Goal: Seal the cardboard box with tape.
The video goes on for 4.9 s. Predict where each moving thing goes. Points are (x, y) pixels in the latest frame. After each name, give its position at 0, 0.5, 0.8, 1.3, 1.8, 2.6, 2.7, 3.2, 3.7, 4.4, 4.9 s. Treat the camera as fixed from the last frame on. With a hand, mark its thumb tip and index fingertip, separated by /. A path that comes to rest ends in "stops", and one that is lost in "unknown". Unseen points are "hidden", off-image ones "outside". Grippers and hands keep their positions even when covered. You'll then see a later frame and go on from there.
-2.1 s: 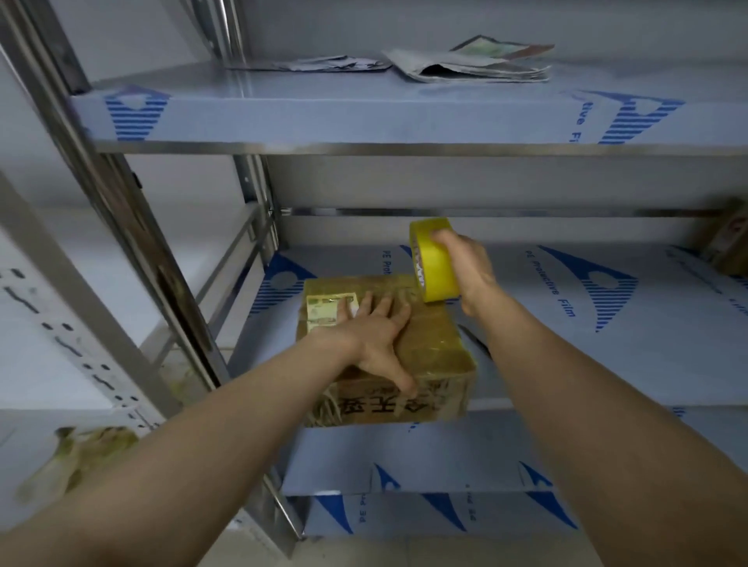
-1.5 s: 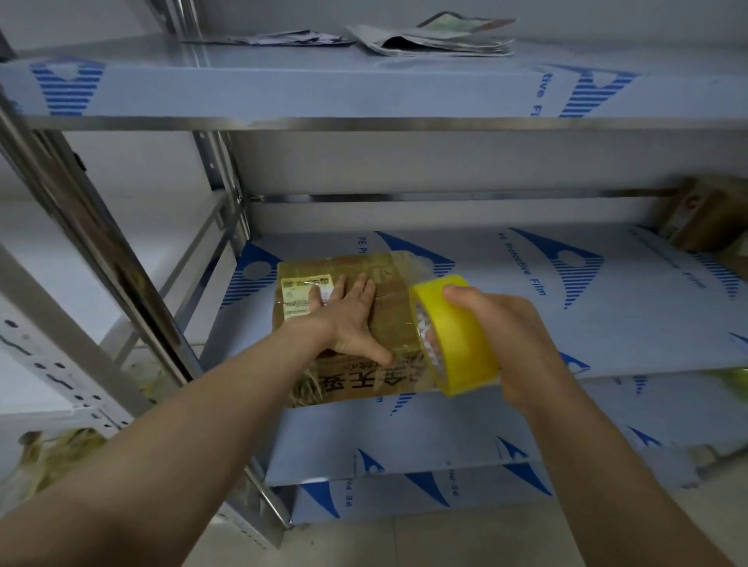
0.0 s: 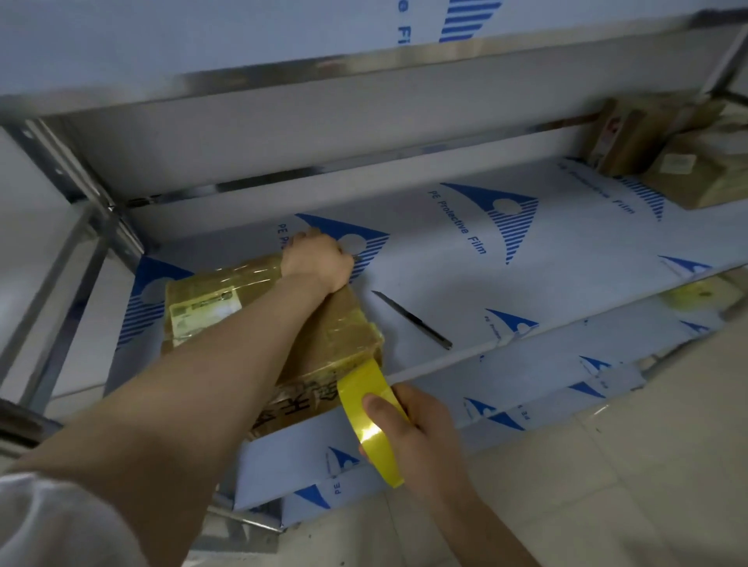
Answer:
yellow tape roll: (374, 423) (371, 421) (372, 426) (379, 434) (372, 437) (347, 418) (346, 423) (350, 414) (351, 414) (359, 424) (352, 425)
slim metal utility knife: (413, 319) (413, 319) (413, 319) (413, 319) (413, 319) (413, 319) (413, 319) (408, 315) (322, 316) (330, 263) (375, 320)
left hand: (345, 246)/(327, 252) (367, 303)/(357, 261) (398, 336)/(380, 288) (417, 341)/(362, 266) (389, 363)/(359, 277) (338, 351)/(315, 406) (347, 361)/(345, 381) (352, 350)/(326, 357) (331, 352)/(345, 356) (344, 361)/(337, 365) (343, 357)/(330, 363)
right hand: (361, 400)/(365, 419) (355, 395)/(362, 412) (354, 393)/(362, 413) (361, 397)/(365, 424) (374, 395)/(363, 415) (344, 393)/(361, 374) (354, 376)/(357, 382) (438, 328)/(431, 319) (345, 356)/(328, 320) (365, 290)/(344, 290) (389, 319)/(385, 319)

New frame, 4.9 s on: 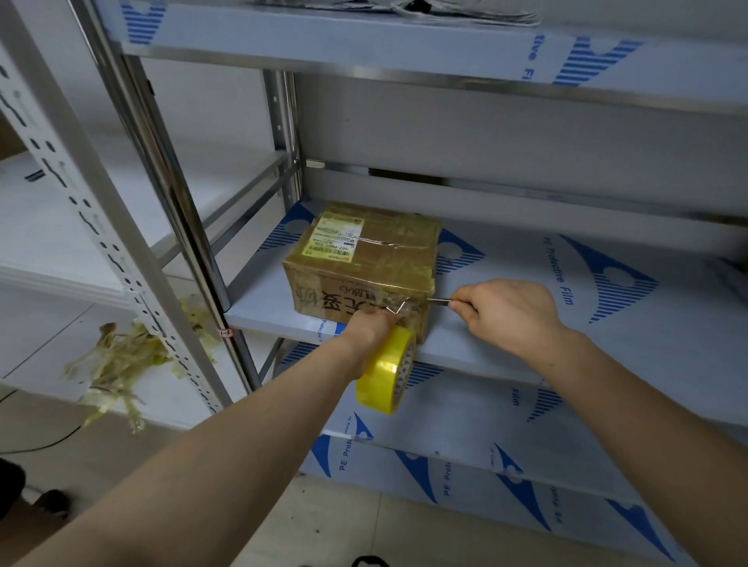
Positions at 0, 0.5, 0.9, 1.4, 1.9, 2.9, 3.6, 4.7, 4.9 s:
yellow tape roll: (386, 368) (385, 367) (387, 370) (364, 387) (367, 388) (452, 386) (538, 405) (592, 332) (610, 326)
slim metal utility knife: (439, 302) (481, 327) (491, 313) stops
left hand: (403, 312)/(390, 317) (401, 312)/(384, 312) (399, 312)/(383, 314) (380, 334)/(386, 345) (382, 334)/(385, 339) (468, 347)/(467, 346) (545, 340)/(549, 359) (603, 283)/(607, 292) (617, 279)/(620, 288)
right hand: (449, 287)/(447, 292) (494, 333)/(495, 340) (476, 266)/(477, 252) (396, 290)/(389, 258) (404, 305)/(392, 257) (481, 341)/(490, 328) (557, 351)/(553, 350) (613, 288)/(616, 292) (628, 285)/(648, 301)

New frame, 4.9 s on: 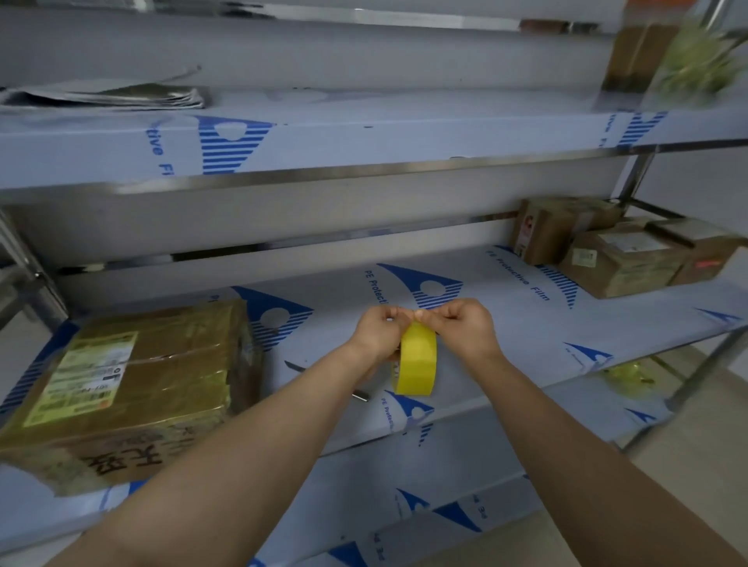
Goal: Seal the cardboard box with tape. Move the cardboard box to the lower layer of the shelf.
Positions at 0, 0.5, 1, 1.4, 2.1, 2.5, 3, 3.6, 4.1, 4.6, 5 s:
taped cardboard box with black Chinese lettering: (138, 392) (138, 392) (138, 392) (138, 392) (270, 347) (479, 326) (678, 359) (647, 359) (569, 287) (550, 268) (575, 276)
yellow tape roll: (416, 359) (419, 339) (412, 337) (412, 345) stops
left hand: (408, 311)/(414, 318) (395, 319)/(382, 314) (277, 328)/(258, 313) (31, 421)/outside (138, 316)/(168, 346) (395, 270)/(408, 298) (601, 322)/(537, 323) (604, 245)/(597, 312) (554, 242)/(562, 268) (547, 247)/(554, 262) (561, 273)/(573, 277)
right hand: (417, 314)/(432, 327) (415, 323)/(420, 333) (401, 356)/(394, 329) (184, 434)/(223, 342) (310, 359)/(350, 302) (585, 315)/(575, 323) outside outside/(746, 348) (677, 244)/(635, 265) (617, 252)/(606, 239) (644, 267)/(627, 257)

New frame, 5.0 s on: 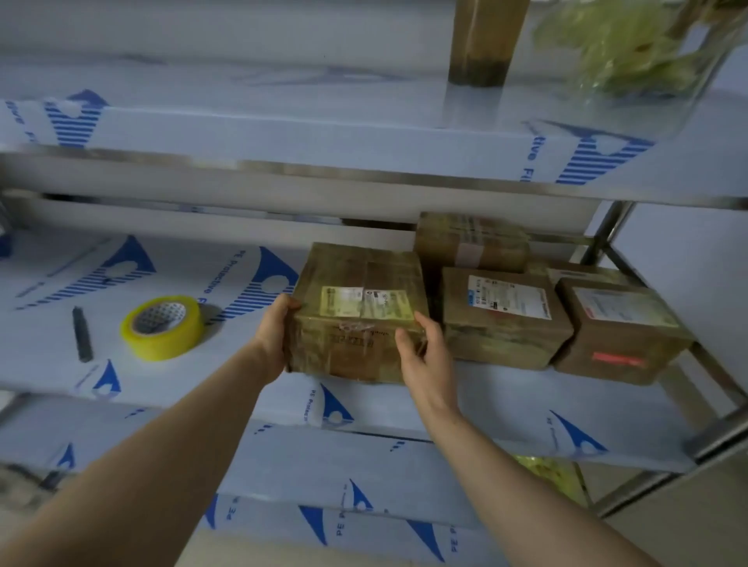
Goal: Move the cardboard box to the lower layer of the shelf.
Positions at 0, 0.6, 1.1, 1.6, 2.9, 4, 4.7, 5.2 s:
taped cardboard box with black Chinese lettering: (356, 313) (382, 316) (388, 313) stops
yellow tape roll: (162, 327) (162, 327) (162, 327) (162, 327) (62, 276) (123, 285) (277, 280) (478, 341)
slim metal utility knife: (82, 333) (82, 333) (82, 333) (82, 333) (82, 333) (91, 298) (289, 373) (527, 442)
left hand: (300, 302)/(321, 311) (327, 302)/(336, 314) (244, 326)/(254, 346) (80, 379)/(95, 384) (10, 253)/(8, 258) (46, 259)/(53, 255) (203, 313)/(217, 291) (434, 383)/(471, 347)
right hand: (399, 327)/(414, 309) (414, 337)/(435, 325) (307, 345)/(292, 327) (176, 359)/(172, 350) (58, 300)/(61, 299) (79, 306)/(82, 295) (273, 390)/(269, 369) (491, 450)/(510, 436)

